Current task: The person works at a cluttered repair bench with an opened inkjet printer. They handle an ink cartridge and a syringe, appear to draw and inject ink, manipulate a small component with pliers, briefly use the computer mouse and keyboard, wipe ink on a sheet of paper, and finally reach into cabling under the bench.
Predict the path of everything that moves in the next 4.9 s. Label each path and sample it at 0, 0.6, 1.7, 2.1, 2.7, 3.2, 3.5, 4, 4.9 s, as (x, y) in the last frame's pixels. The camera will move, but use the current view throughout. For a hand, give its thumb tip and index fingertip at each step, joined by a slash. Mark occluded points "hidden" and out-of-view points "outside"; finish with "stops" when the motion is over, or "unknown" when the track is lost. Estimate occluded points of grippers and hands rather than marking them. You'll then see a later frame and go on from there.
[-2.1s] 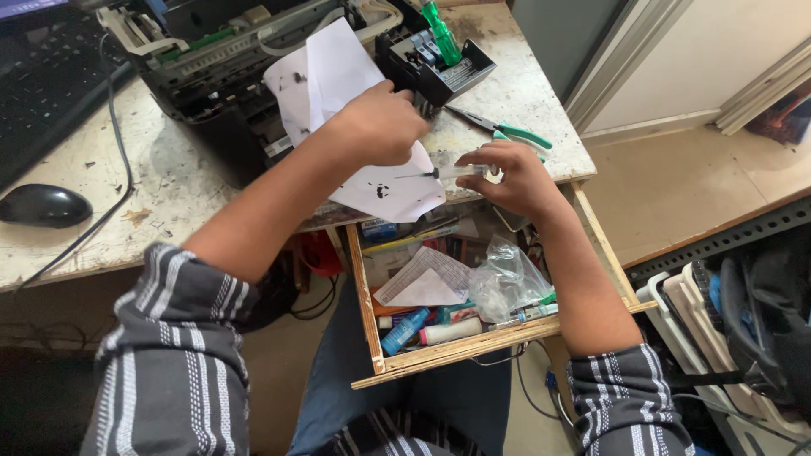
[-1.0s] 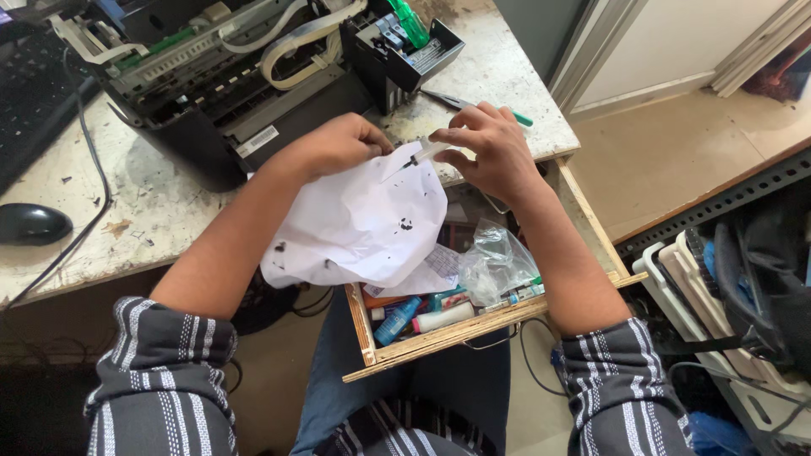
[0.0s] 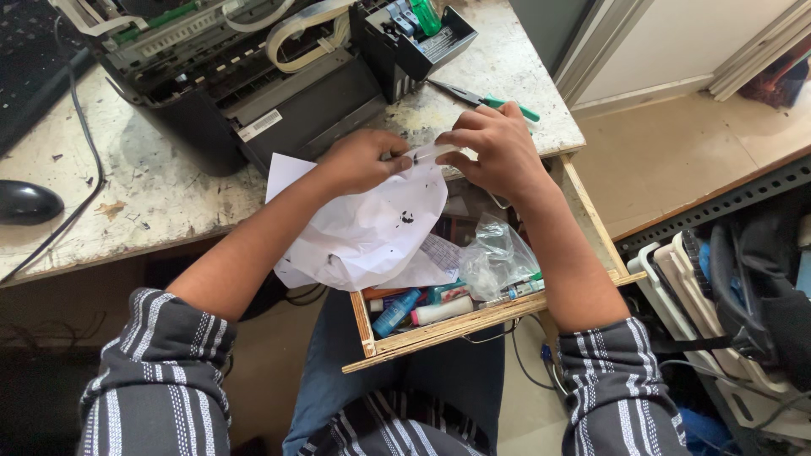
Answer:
ink-stained white paper sheet: (359, 225) (353, 226) (374, 223) (378, 211) (371, 215) (231, 251) (82, 253) (48, 203) (48, 203)
clear plastic syringe: (433, 152) (458, 152) (473, 123) (464, 151) (427, 200) (470, 122) (467, 123) (462, 120) (438, 117)
left hand: (408, 166)/(403, 165) (405, 168)/(400, 167) (410, 151)/(388, 147) (391, 156)/(381, 150) (388, 153)/(380, 148) (189, 202)/(191, 206) (26, 212)/(33, 217) (1, 143)/outside (381, 194)/(369, 184)
right hand: (442, 163)/(440, 146) (463, 137)/(473, 157) (475, 117)/(492, 133) (450, 181)/(453, 158) (448, 198)/(426, 188) (460, 133)/(466, 113) (448, 144)/(474, 137) (444, 143)/(461, 132) (436, 130)/(450, 112)

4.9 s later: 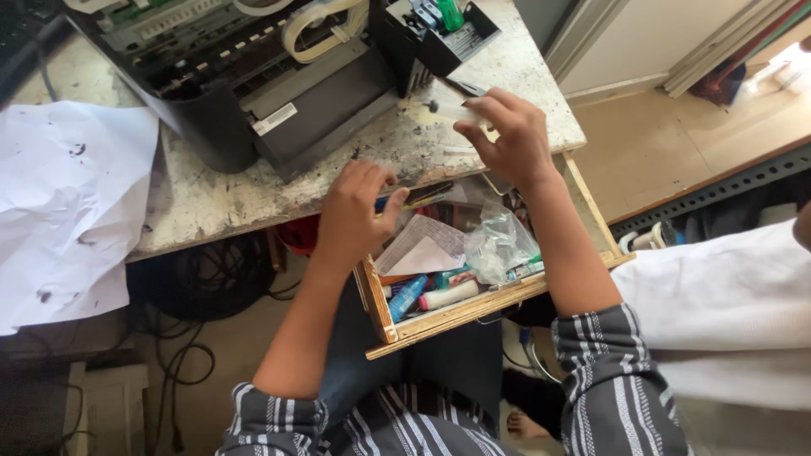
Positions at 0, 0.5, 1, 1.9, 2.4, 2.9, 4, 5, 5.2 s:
clear plastic syringe: (457, 114) (487, 242) (480, 179) (428, 128) (589, 214) (795, 433) (735, 411) (736, 399) (740, 399)
wooden desk drawer: (479, 256) (479, 256) (457, 226) (440, 188) (440, 188) (440, 188) hidden hidden hidden
left hand: (402, 190)/(390, 181) (400, 189)/(385, 187) (395, 185)/(382, 182) (355, 177)/(348, 179) unknown
right hand: (455, 127)/(469, 109) (483, 246)/(493, 241) (473, 188)/(478, 189) (424, 140)/(440, 133) (584, 228)/(568, 223) (783, 432)/(768, 418) (727, 389)/(734, 409) (708, 380)/(717, 393) (712, 382)/(723, 389)

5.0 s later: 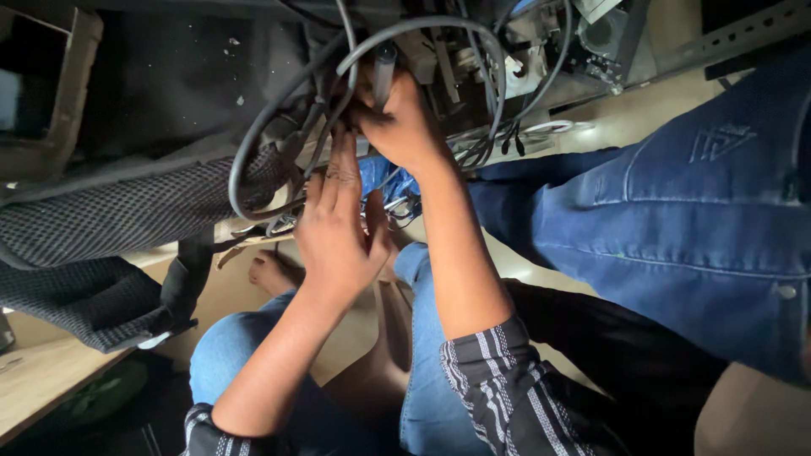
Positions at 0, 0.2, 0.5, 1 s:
clear plastic syringe: (383, 76) (381, 75) (366, 72) (374, 65)
left hand: (374, 200)/(342, 131) (369, 200)/(345, 134) (360, 199)/(349, 162) (356, 192)/(340, 163)
right hand: (350, 107)/(369, 106) (351, 107)/(362, 100) (343, 106)/(346, 94) (342, 101)/(369, 94)

